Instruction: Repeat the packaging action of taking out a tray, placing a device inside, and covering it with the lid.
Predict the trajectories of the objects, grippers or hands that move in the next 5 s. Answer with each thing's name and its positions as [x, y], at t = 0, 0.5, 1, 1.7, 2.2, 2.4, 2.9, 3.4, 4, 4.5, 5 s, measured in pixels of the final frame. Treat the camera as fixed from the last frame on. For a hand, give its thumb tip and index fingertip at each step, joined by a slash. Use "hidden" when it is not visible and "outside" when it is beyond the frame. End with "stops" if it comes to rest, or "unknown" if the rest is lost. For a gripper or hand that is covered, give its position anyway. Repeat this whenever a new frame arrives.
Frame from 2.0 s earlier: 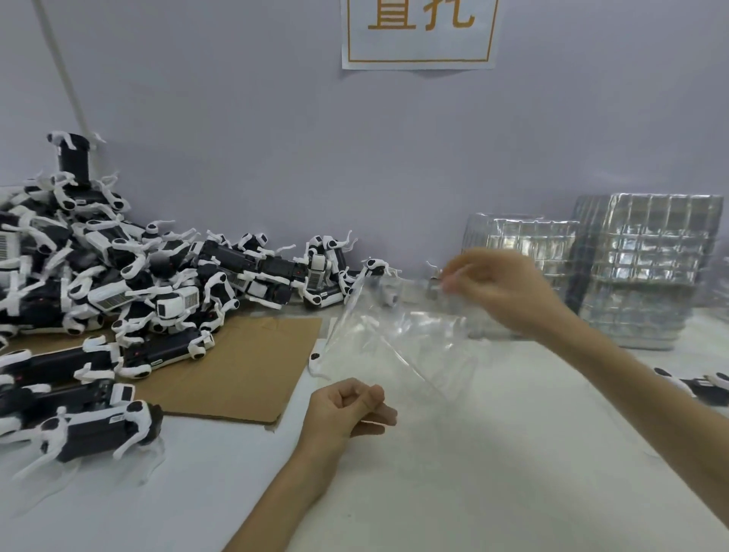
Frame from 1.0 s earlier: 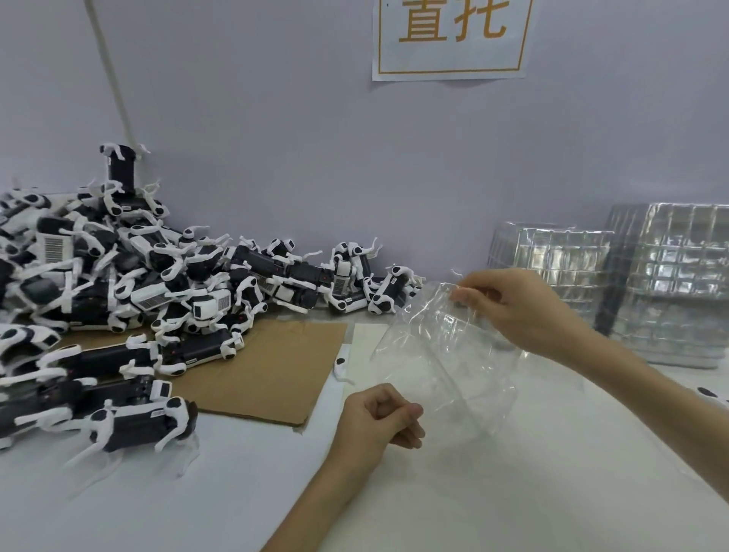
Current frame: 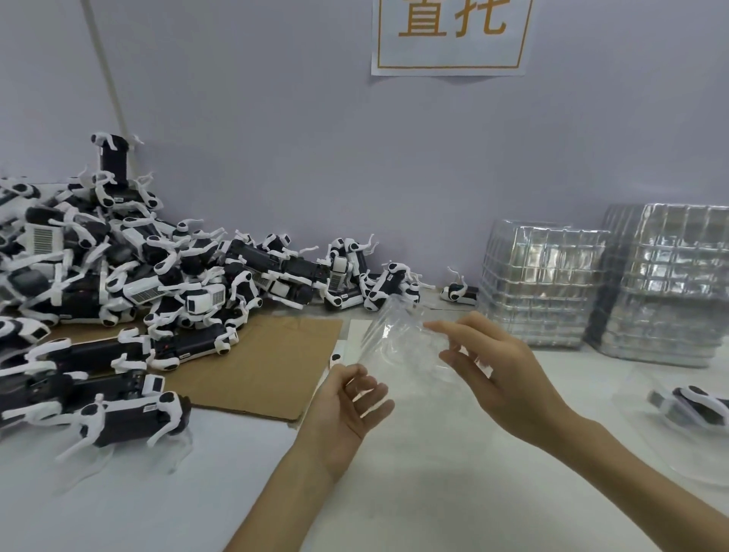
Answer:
clear plastic tray: [408, 355] [397, 385] [410, 382] [416, 471] [429, 414] [414, 446] stops
clear plastic tray: [412, 347] [570, 142] [578, 221] stops
black and white robot dog: [130, 422] [130, 422] [130, 422] [130, 422] [130, 422] [141, 419] [330, 332] [464, 347] [414, 406] [412, 418] [410, 425]
left hand: [363, 367]/[366, 373] [333, 377]/[336, 380] [348, 380]/[350, 381] [381, 383]/[380, 380] [324, 368]/[312, 328] [194, 431]/[186, 390] [333, 347]/[337, 296] [459, 401]/[420, 301] [369, 409]/[383, 369] [388, 418]/[391, 405] [390, 420]/[384, 406]
right hand: [443, 349]/[426, 322] [598, 171]/[596, 140] [521, 229]/[526, 188] [481, 374]/[442, 352] [483, 372]/[467, 371] [487, 377]/[475, 370] [492, 365]/[500, 340] [476, 366]/[496, 340] [438, 418]/[445, 395] [455, 427]/[442, 392] [442, 408]/[449, 418]

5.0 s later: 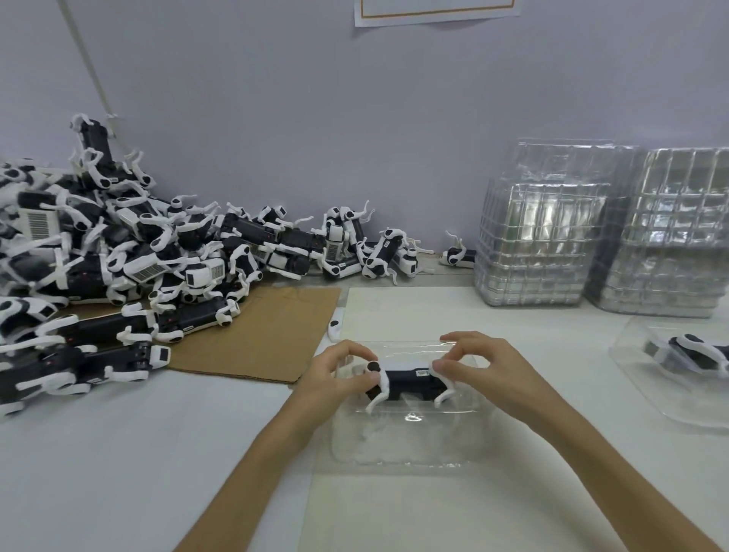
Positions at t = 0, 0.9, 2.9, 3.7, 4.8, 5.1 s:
black and white robot dog: [408, 384] [447, 389] stops
black and white robot dog: hidden hidden hidden hidden [296, 373] [328, 331]
heap of black and white robot dogs: [151, 245] [151, 245] hidden hidden [329, 273] [329, 273]

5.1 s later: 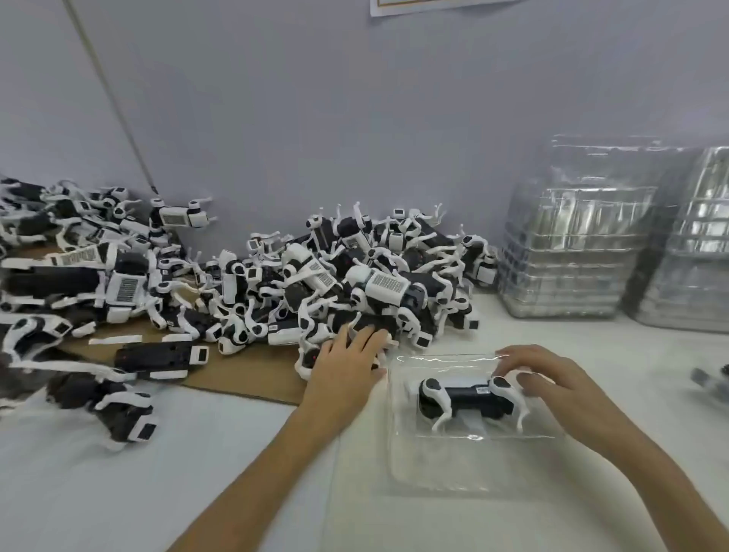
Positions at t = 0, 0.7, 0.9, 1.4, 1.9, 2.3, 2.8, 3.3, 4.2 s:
clear plastic tray: [469, 427] [469, 427] [469, 427] [447, 449] [518, 441] outside stops
black and white robot dog: [469, 401] [452, 425] [453, 427] [443, 432] [518, 430] outside stops
black and white robot dog: [342, 351] [343, 375] [339, 380] [335, 385] stops
left hand: [382, 365]/[382, 328] [363, 369]/[369, 352] [368, 399]/[373, 364] [410, 403]/[422, 375] [419, 417]/[430, 385] [420, 431]/[435, 399] [418, 432]/[431, 395] [416, 430]/[433, 396] [425, 432]/[438, 397]
right hand: [522, 385]/[497, 383] [478, 414]/[483, 403] [479, 413]/[484, 404] [434, 429]/[417, 362] [500, 478]/[478, 392] [495, 445]/[498, 345] [539, 390]/[563, 343] [680, 393]/[681, 356] [578, 196]/[580, 149]

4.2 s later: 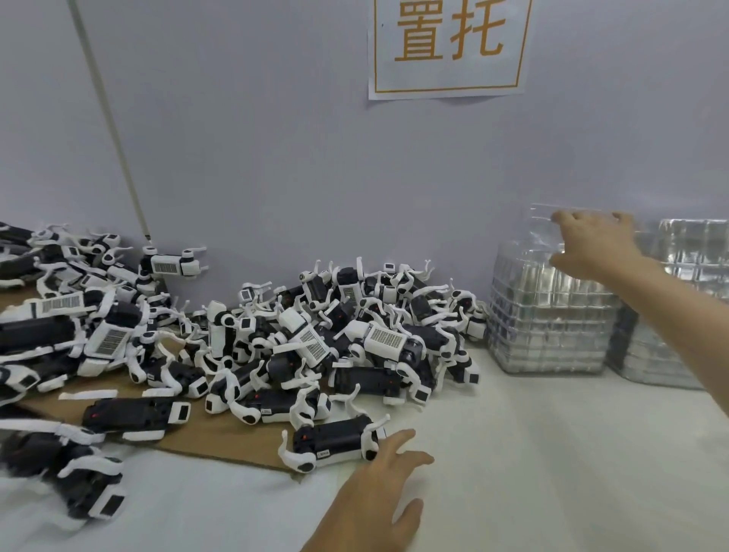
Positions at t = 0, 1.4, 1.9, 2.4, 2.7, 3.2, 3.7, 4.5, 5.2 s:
clear plastic tray: [581, 230] [494, 485] [507, 509] [507, 509] [507, 509] [507, 509] [507, 509] [507, 509] outside
black and white robot dog: [335, 440] [337, 440] [369, 406] [523, 420] [573, 406] [503, 449] [515, 456] [520, 487] [492, 498]
left hand: [426, 499]/[439, 458] [373, 436]/[374, 417] [366, 431]/[370, 433] [465, 510]/[470, 456] [448, 494]/[445, 433] [451, 505]/[441, 425] [403, 440]/[404, 406] [404, 446]/[404, 415] [435, 477]/[444, 441]
right hand: [558, 257]/[556, 217] [519, 505]/[462, 481] [525, 459]/[510, 414] [511, 461]/[546, 392] [630, 399]/[597, 414] [536, 423]/[529, 429] [584, 412]/[587, 440] [558, 488]/[516, 450] [494, 507]/[458, 455]

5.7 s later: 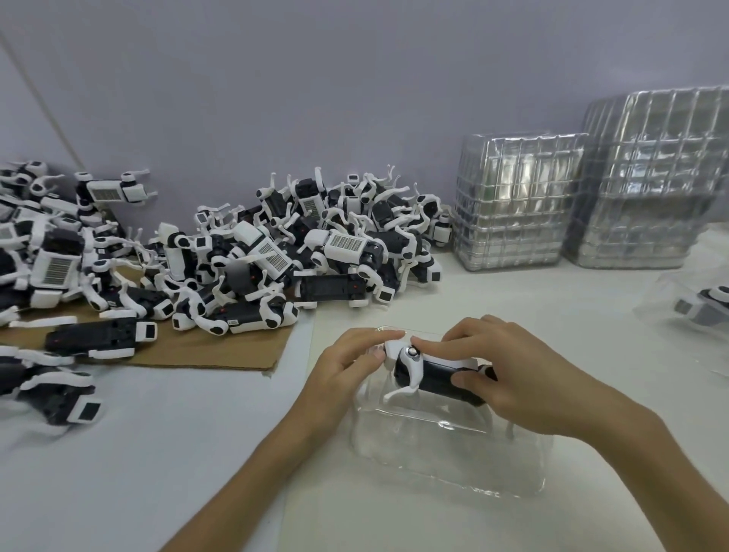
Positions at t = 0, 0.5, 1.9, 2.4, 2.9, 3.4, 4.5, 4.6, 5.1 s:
clear plastic tray: [450, 423] [441, 402] [434, 366] [497, 350] [617, 341] [625, 336] stops
black and white robot dog: [442, 376] [440, 377] [440, 377] [495, 338] [623, 326] [628, 316] stops
left hand: [381, 353]/[406, 335] [377, 346]/[380, 331] [366, 336]/[362, 300] [365, 336]/[387, 317] [374, 339]/[391, 329] [374, 342]/[397, 333] [385, 354]/[400, 348] stops
right hand: [445, 366]/[402, 340] [506, 292]/[486, 287] [469, 320]/[488, 290] [399, 371]/[381, 346] [547, 358]/[505, 331] [523, 311]/[536, 287] [499, 184]/[496, 131] [495, 191]/[496, 122] [518, 134]/[512, 84]

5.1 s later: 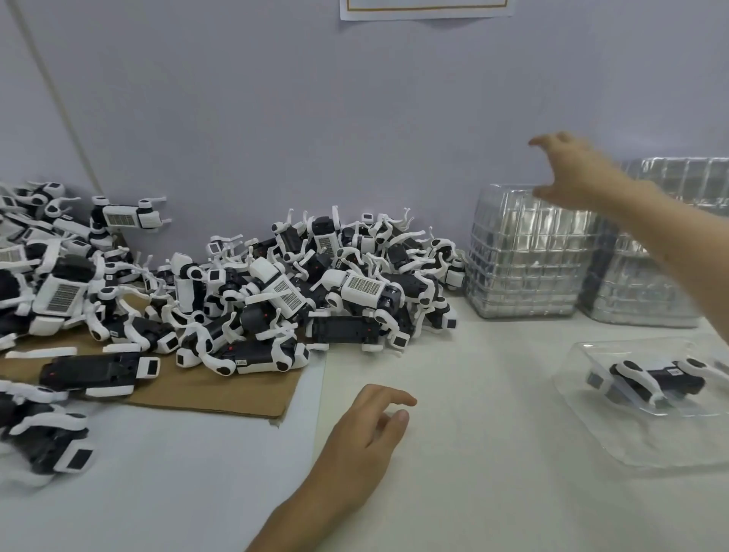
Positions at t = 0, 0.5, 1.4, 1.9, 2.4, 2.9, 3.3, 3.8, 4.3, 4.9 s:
small stack of clear plastic trays: [541, 200] [561, 146] [438, 352] [428, 357] [423, 354] [421, 354] [418, 355] [446, 359] [605, 279] [585, 298]
clear plastic tray: hidden hidden hidden hidden hidden hidden hidden [395, 372] [292, 338] [363, 366]
left hand: [403, 408]/[421, 405] [404, 408]/[422, 409] [412, 396]/[439, 392] [401, 394]/[419, 398] [420, 401]/[435, 395] [418, 392]/[431, 383] [406, 394]/[403, 398] [356, 348]/[374, 364] [232, 344]/[244, 350] [306, 362]/[315, 372]
right hand: [538, 190]/[533, 143] [556, 168]/[570, 135] [438, 383]/[445, 345] [426, 394]/[431, 352] [422, 401]/[426, 362] [431, 392]/[424, 381] [432, 383]/[420, 371] [471, 368]/[455, 361] [602, 304]/[593, 299] [623, 344]/[614, 292]

